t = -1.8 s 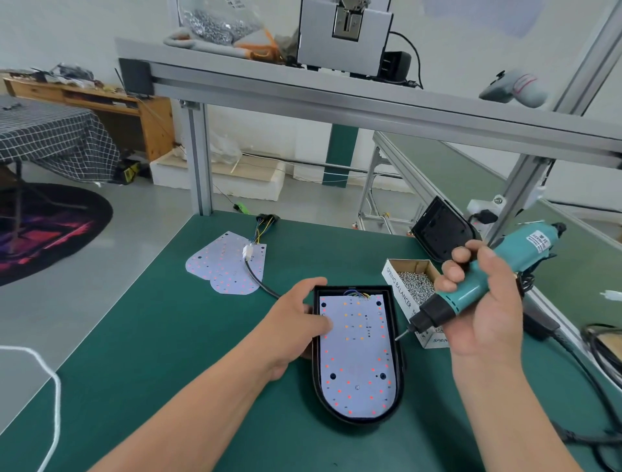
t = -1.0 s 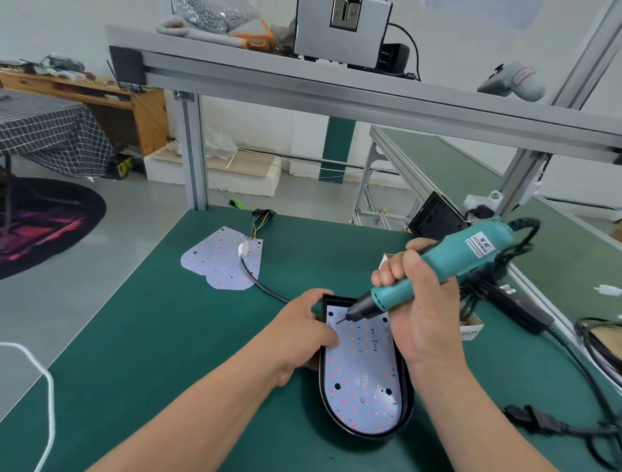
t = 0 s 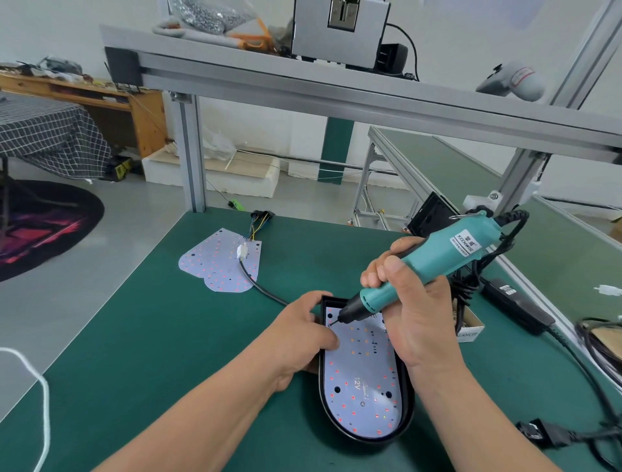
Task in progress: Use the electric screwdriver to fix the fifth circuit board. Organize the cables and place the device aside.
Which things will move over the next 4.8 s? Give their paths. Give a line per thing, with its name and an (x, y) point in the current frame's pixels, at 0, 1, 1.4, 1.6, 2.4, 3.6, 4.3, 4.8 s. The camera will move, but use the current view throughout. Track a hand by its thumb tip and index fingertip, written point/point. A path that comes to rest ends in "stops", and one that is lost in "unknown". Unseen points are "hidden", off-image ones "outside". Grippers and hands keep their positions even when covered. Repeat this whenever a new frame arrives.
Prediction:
teal electric screwdriver: (422, 266) (497, 258) (541, 314) (523, 325) (512, 336) stops
black housing with LED board and cable: (364, 369) (357, 369) (356, 361) (357, 362) (322, 345) (358, 350) (350, 352) (350, 351)
left hand: (333, 344)/(346, 308) (328, 325)/(342, 310) (318, 327)/(337, 308) (323, 318)/(337, 302) (287, 270)/(316, 287) (348, 309)/(356, 299) (334, 326)/(347, 321) (335, 329)/(351, 323)
right hand: (381, 262)/(393, 250) (469, 239)/(470, 238) (515, 298)/(519, 296) (497, 315)/(503, 312) (415, 287)/(396, 283) (358, 299)/(360, 307) (361, 297)/(365, 313) (365, 292)/(370, 311)

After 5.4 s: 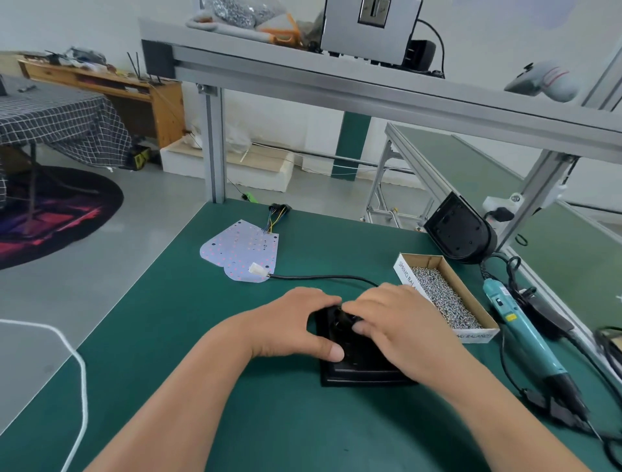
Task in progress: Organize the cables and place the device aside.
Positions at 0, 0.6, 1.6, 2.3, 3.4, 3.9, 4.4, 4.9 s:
black housing with LED board and cable: (367, 348) (366, 346) (366, 348) (376, 340) (372, 336) (368, 301) (391, 292) (367, 308)
left hand: (338, 352)/(341, 299) (338, 351)/(340, 296) (342, 352)/(332, 294) (360, 375)/(343, 278) (355, 361)/(339, 309) (345, 281)/(335, 265) (345, 295)/(356, 283) (345, 295)/(351, 273)
right hand: (355, 325)/(345, 316) (347, 325)/(361, 329) (352, 328)/(337, 317) (362, 309)/(354, 295) (346, 305)/(338, 312) (370, 319)/(362, 276) (413, 265)/(400, 272) (393, 287)/(381, 280)

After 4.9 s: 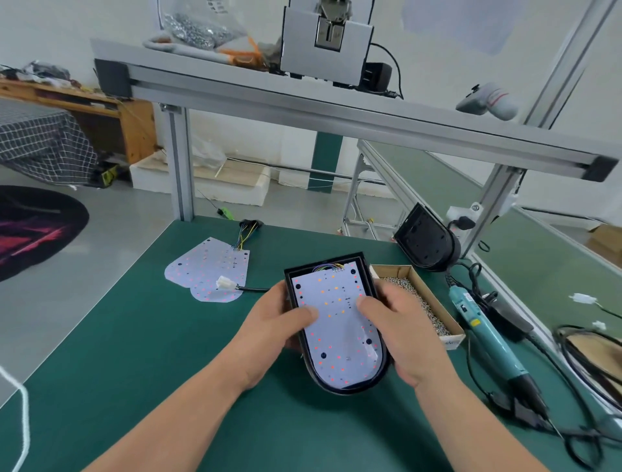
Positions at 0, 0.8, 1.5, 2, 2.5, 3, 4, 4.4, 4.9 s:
black housing with LED board and cable: (336, 322) (337, 337) (332, 341) (271, 285) (274, 294) (271, 287) (340, 382) (342, 391) (338, 392)
left hand: (313, 311)/(319, 288) (315, 313)/(317, 289) (316, 309)/(318, 297) (254, 278)/(260, 273) (253, 280)/(255, 271) (249, 274)/(253, 266) (317, 345)/(303, 336) (317, 355)/(303, 343) (320, 296)/(327, 301)
right hand: (360, 300)/(349, 293) (355, 297)/(352, 291) (350, 293)/(345, 295) (331, 374)/(321, 360) (325, 355)/(321, 356) (307, 352)/(303, 353) (370, 297)/(364, 308) (367, 299)/(362, 309) (348, 300)/(348, 311)

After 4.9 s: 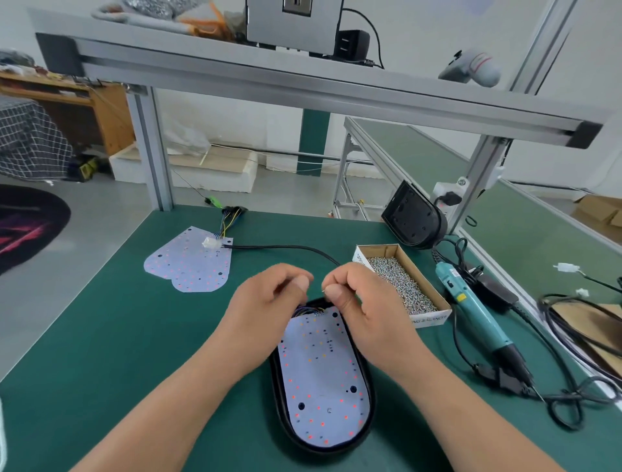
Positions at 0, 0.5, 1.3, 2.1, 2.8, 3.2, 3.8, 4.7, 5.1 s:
teal electric screwdriver: (480, 317) (480, 317) hidden (470, 270) (425, 251) (426, 253) (422, 259) stops
left hand: (302, 280)/(310, 285) (314, 298)/(333, 313) (292, 290)/(306, 290) (307, 302)/(307, 298) (325, 322)/(330, 313) (327, 324)/(333, 315) (322, 321)/(333, 313) (302, 297)/(322, 295) (321, 313)/(284, 328)
right hand: (330, 283)/(330, 294) (317, 300)/(320, 306) (434, 262)/(428, 264) (449, 263)/(446, 261) (413, 221)/(407, 228) (413, 225)/(407, 231) (420, 227)/(402, 233) (415, 233)/(406, 238) (415, 233)/(408, 238)

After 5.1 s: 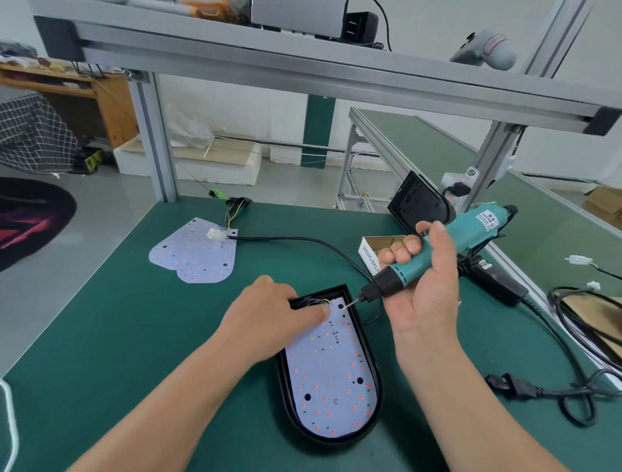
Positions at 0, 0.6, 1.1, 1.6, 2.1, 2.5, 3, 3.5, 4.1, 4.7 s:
teal electric screwdriver: (434, 252) (430, 247) (423, 247) (414, 244) (389, 240) (429, 239) (430, 249) (452, 246) stops
small silver screw: (344, 308) (349, 320) (347, 322) (347, 322) hidden hidden hidden hidden hidden hidden
left hand: (327, 304)/(289, 319) (325, 312)/(290, 309) (326, 310)/(293, 309) (326, 311)/(293, 310) (328, 313)/(294, 309) (332, 299)/(290, 308) (276, 265)/(281, 263) (328, 300)/(341, 296) (347, 311)/(348, 304) (348, 315)/(350, 304)
right hand: (425, 224)/(417, 228) (405, 229)/(405, 235) (393, 232)/(397, 236) (383, 237)/(384, 237) (350, 252)/(357, 256) (394, 232)/(387, 226) (414, 227)/(406, 228) (442, 218)/(431, 220) stops

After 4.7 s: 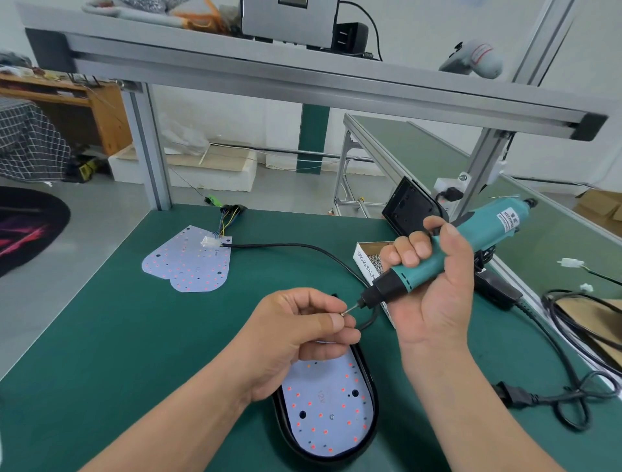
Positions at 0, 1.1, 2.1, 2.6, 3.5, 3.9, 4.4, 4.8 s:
teal electric screwdriver: (447, 251) (434, 254) (430, 260) (428, 260) (413, 254) (406, 253) (389, 256) (399, 252)
black housing with LED board and cable: (325, 381) (325, 381) (325, 381) (340, 383) (346, 375) stops
small silver screw: (343, 314) (338, 309) (333, 313) (328, 318) (317, 326) (313, 328) (304, 331) hidden
left hand: (342, 322)/(344, 312) (328, 318)/(334, 311) (293, 303)/(309, 272) (306, 350)/(304, 324) (317, 356)/(309, 284) (318, 356)/(313, 284) (315, 358)/(313, 293) (318, 353)/(305, 285)
right hand: (435, 225)/(427, 226) (425, 227)/(412, 232) (423, 232)/(413, 241) (416, 232)/(407, 238) (385, 237)/(384, 241) (370, 242)/(372, 242) (335, 260)/(344, 263) (355, 254)/(345, 239)

